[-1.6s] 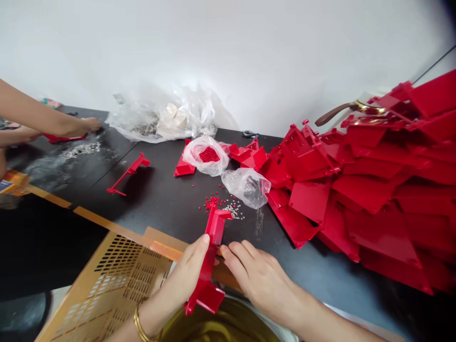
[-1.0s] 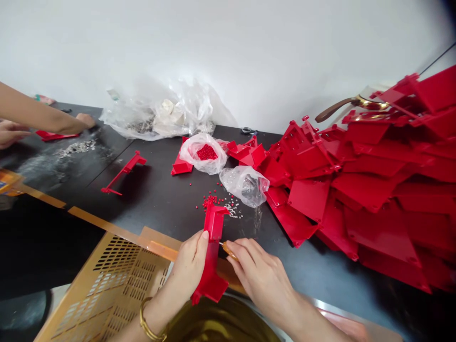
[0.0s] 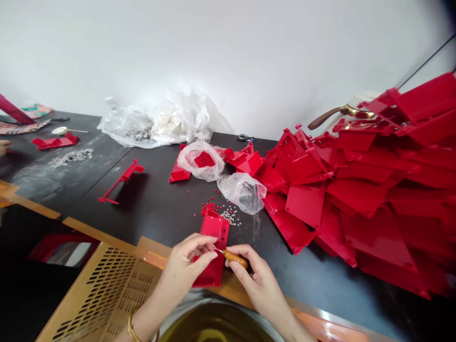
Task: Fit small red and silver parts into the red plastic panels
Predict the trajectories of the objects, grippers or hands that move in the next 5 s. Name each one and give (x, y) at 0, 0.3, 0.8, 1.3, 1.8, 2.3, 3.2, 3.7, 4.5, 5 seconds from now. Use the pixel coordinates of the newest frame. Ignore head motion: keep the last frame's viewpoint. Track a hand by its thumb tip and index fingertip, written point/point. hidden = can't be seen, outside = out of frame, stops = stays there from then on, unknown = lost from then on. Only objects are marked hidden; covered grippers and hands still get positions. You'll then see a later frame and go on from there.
left hand: (213, 251)/(218, 245) (213, 250)/(217, 248) (218, 250)/(220, 249) (204, 250)/(213, 248) (203, 254)/(211, 248) (207, 256)/(216, 251) (198, 255)/(189, 233) (208, 257)/(200, 233) (204, 248)/(210, 241) (206, 254)/(212, 234)

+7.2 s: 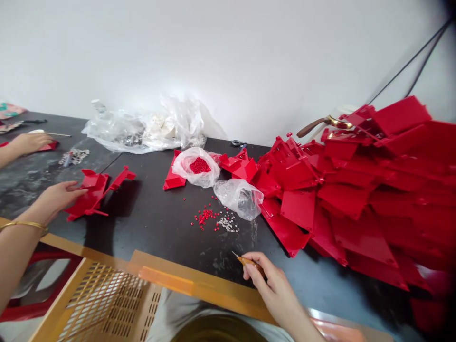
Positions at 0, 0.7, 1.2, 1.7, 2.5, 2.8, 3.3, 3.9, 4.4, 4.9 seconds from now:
wooden-handled awl: (248, 263) (253, 255) (256, 255) (256, 255) (257, 256) (258, 252) (260, 255) (249, 263) (248, 268) (268, 256)
red plastic panel: (118, 184) (136, 196) (136, 194) (128, 197) (150, 217) (159, 220) stops
small red bead: hidden hidden hidden hidden hidden hidden (218, 228) (228, 251) (234, 261) (258, 249)
left hand: (90, 180)/(81, 186) (138, 194)/(137, 187) (147, 204)/(130, 189) (112, 207)/(130, 194) (139, 226)/(138, 218) (170, 228)/(172, 219) (214, 229)/(215, 229) (226, 251)/(225, 252) (231, 261)/(232, 248) (240, 231)/(239, 230)
right hand: (246, 263)/(243, 266) (255, 257)/(250, 257) (256, 259)/(252, 259) unknown

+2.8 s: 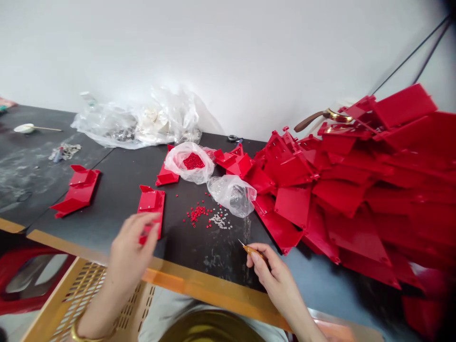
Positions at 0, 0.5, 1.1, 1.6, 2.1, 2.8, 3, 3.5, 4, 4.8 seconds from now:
wooden-handled awl: (250, 250) (251, 253) (239, 261) (238, 266) (259, 254) (249, 250) (246, 252) (244, 255) (234, 251) (190, 247)
red plastic panel: (150, 213) (150, 213) (150, 213) (150, 213) (150, 213) (150, 213) (150, 213) (150, 213) (150, 213) (159, 239)
small red bead: hidden (210, 225) (219, 249) (224, 259) (249, 247) (238, 242) (235, 244) (232, 246) (224, 244) hidden
left hand: (159, 225)/(161, 216) (206, 226)/(207, 226) (216, 249)/(215, 250) (221, 259)/(222, 246) (232, 228)/(232, 228) (235, 231)/(232, 239) (233, 233)/(228, 240) (233, 239)/(227, 241) (146, 211)/(130, 200) (157, 241)/(162, 220)
right hand: (252, 253)/(246, 253) (253, 256)/(248, 257) (238, 265)/(231, 258) (235, 269)/(230, 262) (259, 256)/(252, 251) (248, 253)/(242, 247) (245, 255)/(239, 249) (241, 257)/(235, 250) (236, 254)/(228, 248) (188, 251)/(182, 245)

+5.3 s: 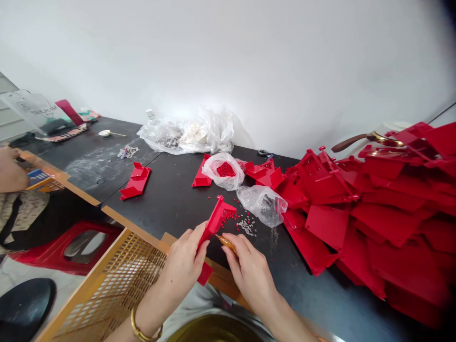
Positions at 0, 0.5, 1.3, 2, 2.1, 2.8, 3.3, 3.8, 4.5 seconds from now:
wooden-handled awl: (228, 244) (227, 239) (250, 267) (269, 267) (270, 269) (277, 261) (284, 265) (273, 254) (266, 254)
red plastic panel: (212, 237) (214, 237) (150, 170) (156, 171) stops
red plastic panel: (202, 174) (202, 174) (202, 174) (204, 174) (199, 177) (195, 207) stops
left hand: (204, 239)/(212, 221) (205, 243)/(214, 229) (148, 168)/(148, 168) (196, 184)/(198, 182) (191, 189)/(194, 188) (246, 234)/(248, 235) (256, 235)/(255, 233) (257, 229)/(256, 236) (252, 233)/(250, 238)
right hand: (227, 246)/(221, 237) (223, 239)/(220, 244) (249, 268)/(242, 270) (271, 268)/(262, 267) (272, 270)/(263, 269) (278, 262)/(270, 260) (285, 267)/(276, 264) (273, 255)/(265, 252) (265, 255)/(258, 249)

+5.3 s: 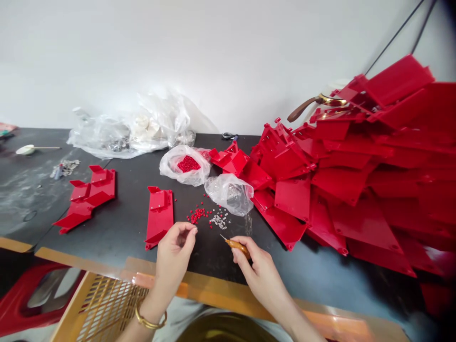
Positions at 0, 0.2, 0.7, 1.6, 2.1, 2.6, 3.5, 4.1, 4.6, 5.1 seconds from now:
wooden-handled awl: (237, 246) (236, 239) (238, 242) (238, 245) (239, 246) (240, 245) (237, 262) (231, 266) stops
left hand: (197, 232)/(196, 231) (200, 230)/(202, 233) (209, 226)/(212, 228) (203, 239)/(207, 233) (209, 230)/(210, 231) (218, 231)/(220, 230) (215, 248)/(213, 246) (210, 251)/(213, 251) (211, 251)/(211, 249) (207, 255)/(215, 251)
right hand: (234, 249)/(229, 244) (234, 242)/(230, 238) (237, 243)/(233, 239) (236, 248)/(233, 244) (238, 248)/(233, 243) (239, 248)/(234, 244) (237, 267)/(229, 259) (232, 271)/(223, 262) stops

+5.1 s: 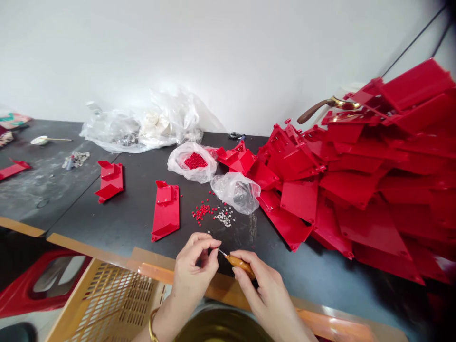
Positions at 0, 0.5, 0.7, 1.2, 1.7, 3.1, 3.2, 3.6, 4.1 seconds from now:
wooden-handled awl: (238, 263) (238, 261) (239, 261) (239, 264) (231, 265) (232, 252) (232, 253) (231, 253) (221, 254)
left hand: (213, 249)/(221, 246) (214, 249)/(220, 247) (217, 247)/(218, 244) (209, 247)/(212, 244) (213, 252)/(217, 250) (217, 235)/(219, 242) (217, 236)/(218, 243) (198, 240)/(197, 239) (175, 209)/(156, 191)
right hand: (237, 268)/(230, 258) (238, 266)/(231, 257) (238, 266)/(230, 258) (237, 269)/(229, 260) (230, 271)/(220, 261) (231, 255)/(224, 250) (231, 255)/(224, 251) (231, 256)/(224, 251) (220, 259)/(215, 254)

